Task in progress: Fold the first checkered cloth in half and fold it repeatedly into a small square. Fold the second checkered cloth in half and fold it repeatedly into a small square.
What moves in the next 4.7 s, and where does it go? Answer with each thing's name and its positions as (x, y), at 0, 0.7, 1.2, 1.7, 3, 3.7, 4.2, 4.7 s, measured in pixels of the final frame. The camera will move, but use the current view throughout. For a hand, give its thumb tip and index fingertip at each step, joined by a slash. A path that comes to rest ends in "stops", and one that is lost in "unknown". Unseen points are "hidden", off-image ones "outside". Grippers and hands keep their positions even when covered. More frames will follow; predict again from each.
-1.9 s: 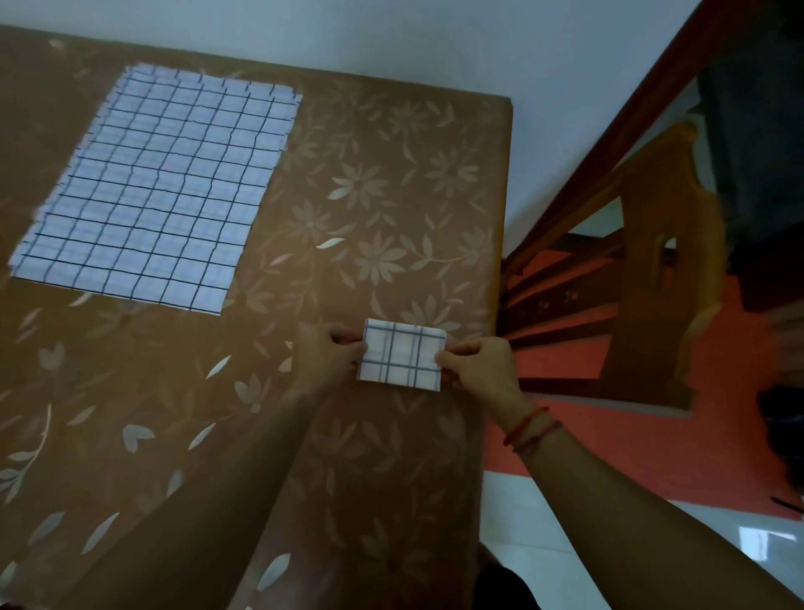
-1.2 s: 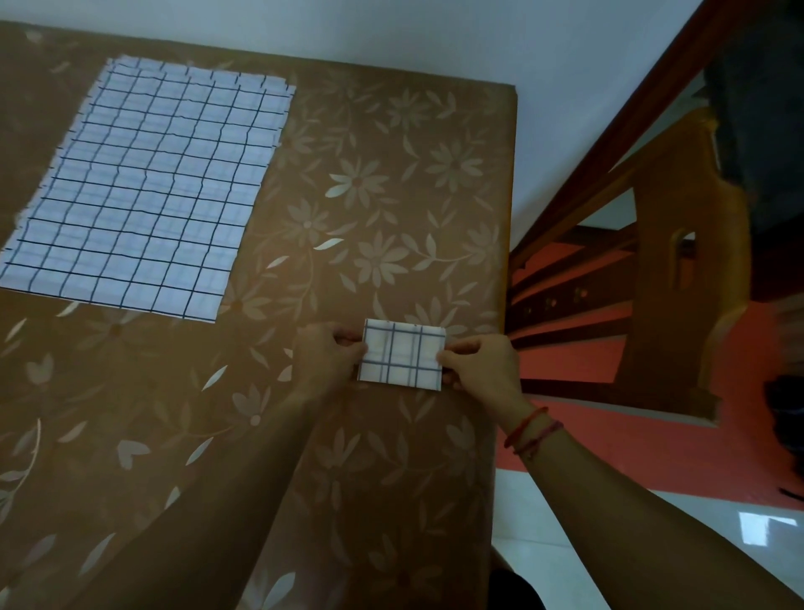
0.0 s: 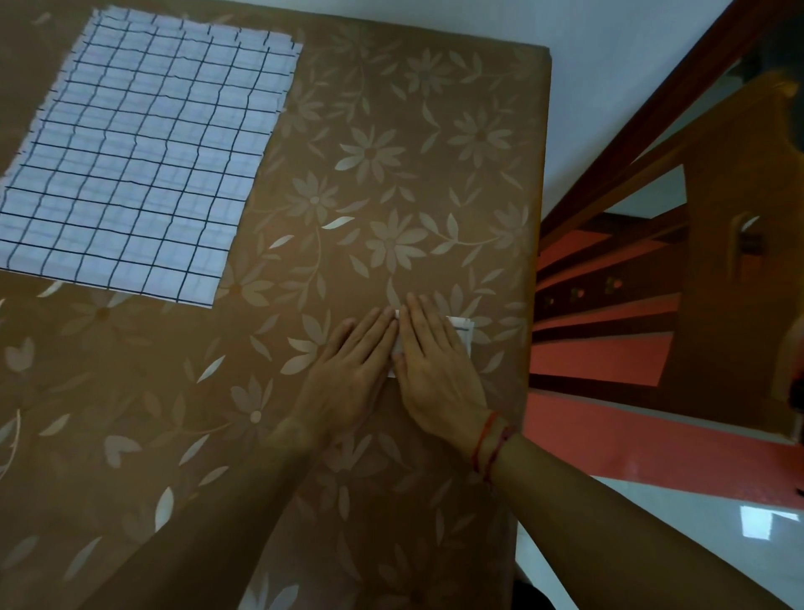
white checkered cloth: (433, 345) (433, 345) (428, 352) (426, 347) (412, 344) stops
white checkered cloth: (151, 151) (151, 151) (151, 151) (151, 151) (151, 151) (151, 151) (146, 162) (135, 186)
left hand: (386, 360)/(392, 323) (386, 361)/(391, 322) (367, 334)/(387, 327) (365, 335)/(383, 326) (240, 382)/(225, 349) (91, 436)/(57, 394) (137, 303)/(113, 279) (139, 295)/(140, 297)
right hand: (401, 346)/(408, 309) (449, 363)/(464, 313) (475, 341)/(458, 349) (475, 339)/(452, 343) (364, 333)/(380, 309) (198, 356)/(199, 296) (184, 290)/(181, 235) (185, 309)/(177, 250)

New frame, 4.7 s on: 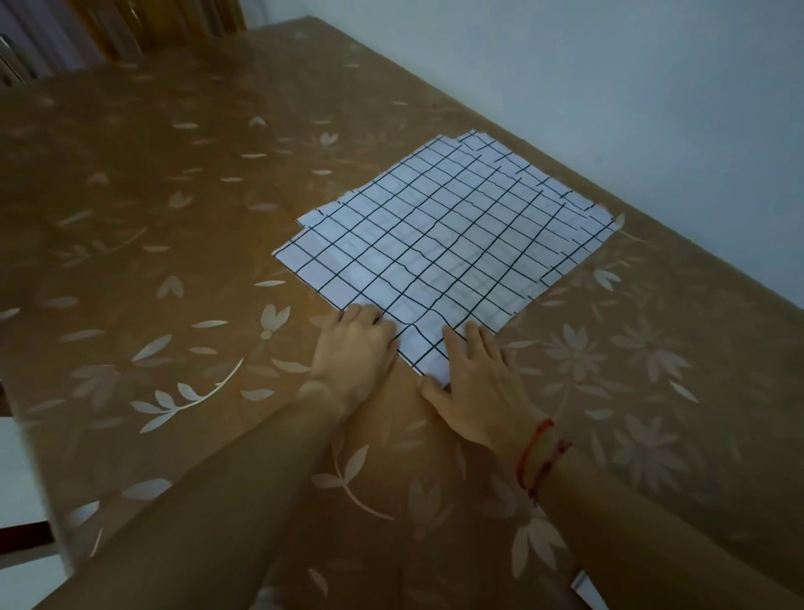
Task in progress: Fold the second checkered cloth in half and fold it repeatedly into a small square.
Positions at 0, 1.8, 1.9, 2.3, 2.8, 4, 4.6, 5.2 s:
white checkered cloth: (430, 248) outside outside (331, 581) (328, 563) (313, 600) stops
left hand: (394, 335)/(387, 335) outside outside (171, 540)/(175, 471) outside/(276, 589) outside outside outside

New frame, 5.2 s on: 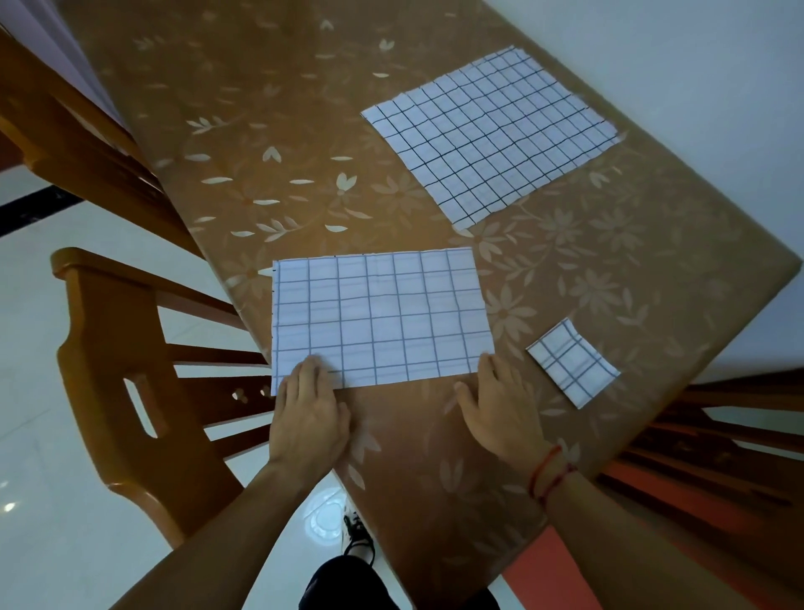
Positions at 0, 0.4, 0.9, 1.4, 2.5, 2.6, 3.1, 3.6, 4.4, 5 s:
white checkered cloth: (379, 317) (381, 317) (381, 315) (393, 306) (415, 351) (413, 357) (402, 351) (404, 317) stops
left hand: (339, 403)/(324, 371) (382, 352)/(375, 312) (382, 351)/(374, 310) (382, 349)/(380, 301) (360, 406)/(371, 360) (359, 415)/(372, 367) (336, 407)/(349, 383) (342, 343)/(332, 346) (383, 399)/(375, 377) (373, 413)/(356, 378)
right hand: (461, 380)/(483, 354) (470, 311)/(476, 310) (468, 281)/(476, 295) (473, 288)/(477, 301) (475, 379)/(480, 370) (478, 377)/(488, 357) (470, 381)/(467, 377) (454, 318)/(459, 315) (403, 397)/(409, 362) (392, 403)/(403, 363)

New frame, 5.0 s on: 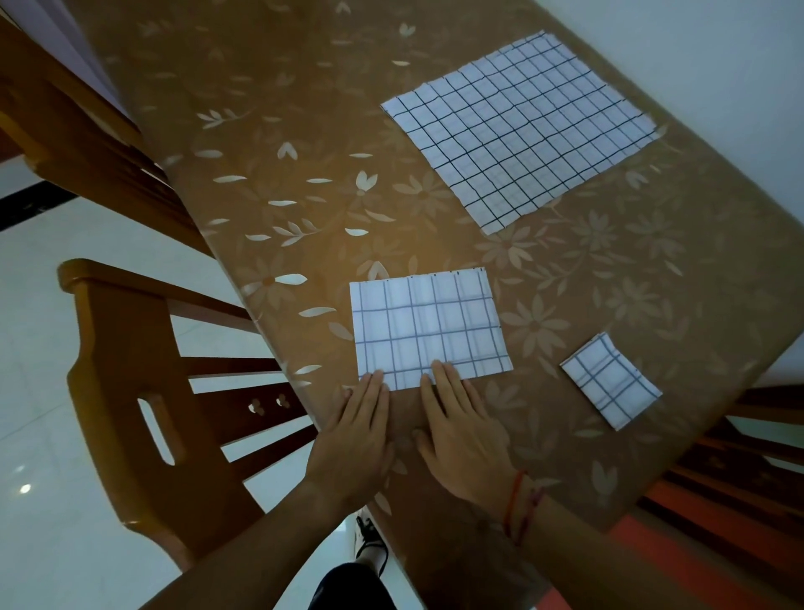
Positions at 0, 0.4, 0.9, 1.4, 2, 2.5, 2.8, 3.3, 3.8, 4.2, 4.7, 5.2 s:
white checkered cloth: (427, 328) (427, 328) (427, 328) (427, 328) (428, 322) (428, 322) (434, 323) (464, 350) (469, 384) (463, 417) (463, 389) (463, 385)
left hand: (399, 434)/(379, 394) (395, 441)/(383, 392) (388, 440)/(378, 392) (389, 423)/(380, 393) (424, 381)/(424, 363) (423, 382)/(428, 352) (419, 382)/(426, 352) (424, 413)/(424, 369) (416, 433)/(421, 411) (407, 465)/(413, 432) (406, 410)/(395, 377) (410, 418)/(405, 372)
right hand: (419, 424)/(429, 380) (392, 434)/(393, 389) (459, 422)/(473, 374) (478, 404)/(498, 369) (497, 311)/(509, 321) (468, 296)/(475, 309) (480, 315)/(493, 333) (490, 379)/(497, 382) (521, 437)/(537, 406) (519, 451)/(518, 440) (519, 411)/(527, 409) (465, 431)/(473, 396)

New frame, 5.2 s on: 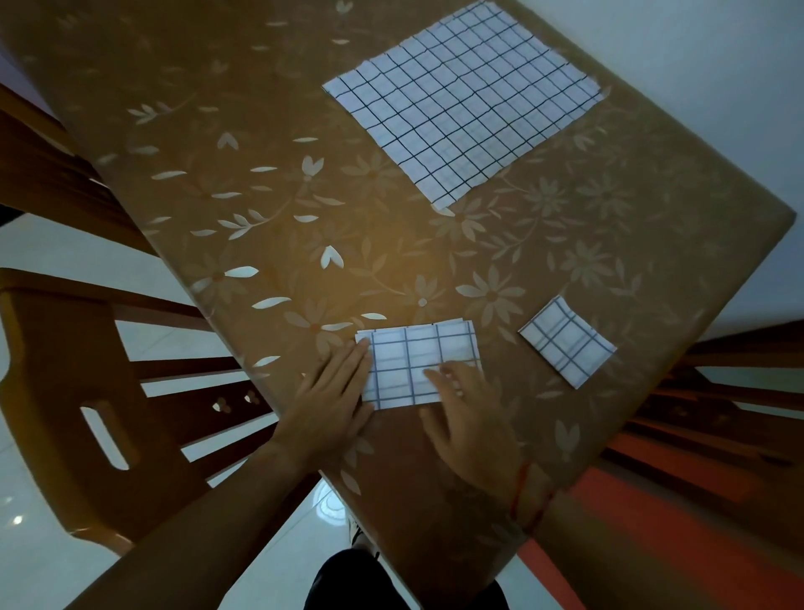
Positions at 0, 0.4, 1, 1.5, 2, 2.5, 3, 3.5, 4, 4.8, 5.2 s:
white checkered cloth: (418, 363) (418, 363) (418, 363) (418, 363) (419, 359) (420, 361) (426, 350) (443, 343) (430, 387) (416, 376) (413, 370)
left hand: (372, 398)/(365, 354) (370, 388)/(367, 346) (369, 384)/(365, 344) (369, 384)/(363, 345) (370, 386)/(366, 347) (370, 388)/(366, 347) (371, 375)/(372, 318) (406, 373)/(417, 336) (387, 405)/(395, 394) (376, 400)/(374, 386) (378, 390)/(363, 362)
right hand: (425, 405)/(431, 369) (371, 441)/(385, 382) (376, 441)/(401, 382) (445, 436)/(476, 386) (439, 358)/(432, 311) (413, 345)/(429, 338) (454, 331)/(458, 336) (470, 341)/(464, 341) (466, 386)/(463, 369) (446, 397)/(449, 378) (438, 381)/(448, 343)

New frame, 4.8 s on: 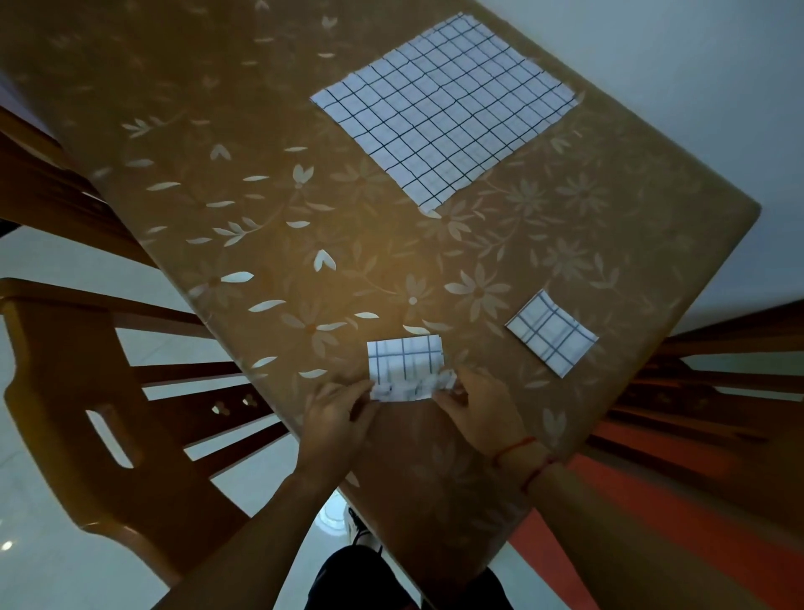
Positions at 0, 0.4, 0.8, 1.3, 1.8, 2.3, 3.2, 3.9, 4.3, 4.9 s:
left hand: (371, 394)/(369, 381) (372, 386)/(357, 359) (374, 387)/(370, 354) (373, 392)/(372, 355) (374, 390)/(370, 354) (376, 389)/(370, 354) (382, 357)/(378, 320) (377, 358)/(382, 329) (372, 373)/(371, 358) (389, 358)/(367, 339)
right hand: (438, 389)/(441, 371) (430, 375)/(439, 338) (428, 373)/(442, 330) (355, 432)/(379, 368) (414, 425)/(438, 367) (377, 395)/(386, 350) (425, 366)/(410, 325) (413, 369)/(425, 369) (407, 379)/(408, 340) (416, 379)/(418, 366)

